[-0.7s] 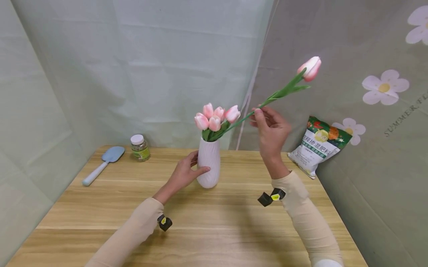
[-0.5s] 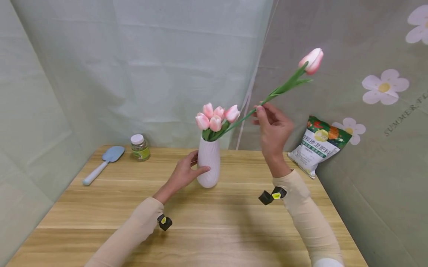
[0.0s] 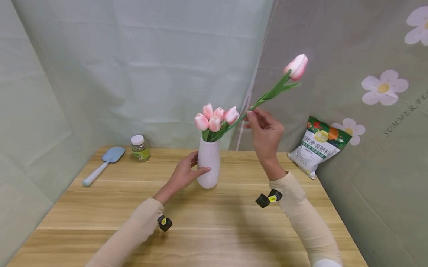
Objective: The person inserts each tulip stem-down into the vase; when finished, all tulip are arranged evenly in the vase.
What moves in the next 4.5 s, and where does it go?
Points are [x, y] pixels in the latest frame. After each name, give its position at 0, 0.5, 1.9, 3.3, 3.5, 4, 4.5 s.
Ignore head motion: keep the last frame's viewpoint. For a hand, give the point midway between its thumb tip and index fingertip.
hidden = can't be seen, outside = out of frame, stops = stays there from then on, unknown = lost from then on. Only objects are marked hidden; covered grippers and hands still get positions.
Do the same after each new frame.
pink tulip with green stem and leaves: [267, 96] [260, 93] [261, 91] [258, 93] [257, 97] [262, 86] [253, 92]
right hand: [242, 111] [238, 109] [239, 108] [235, 110] [235, 113] [241, 103] [229, 112]

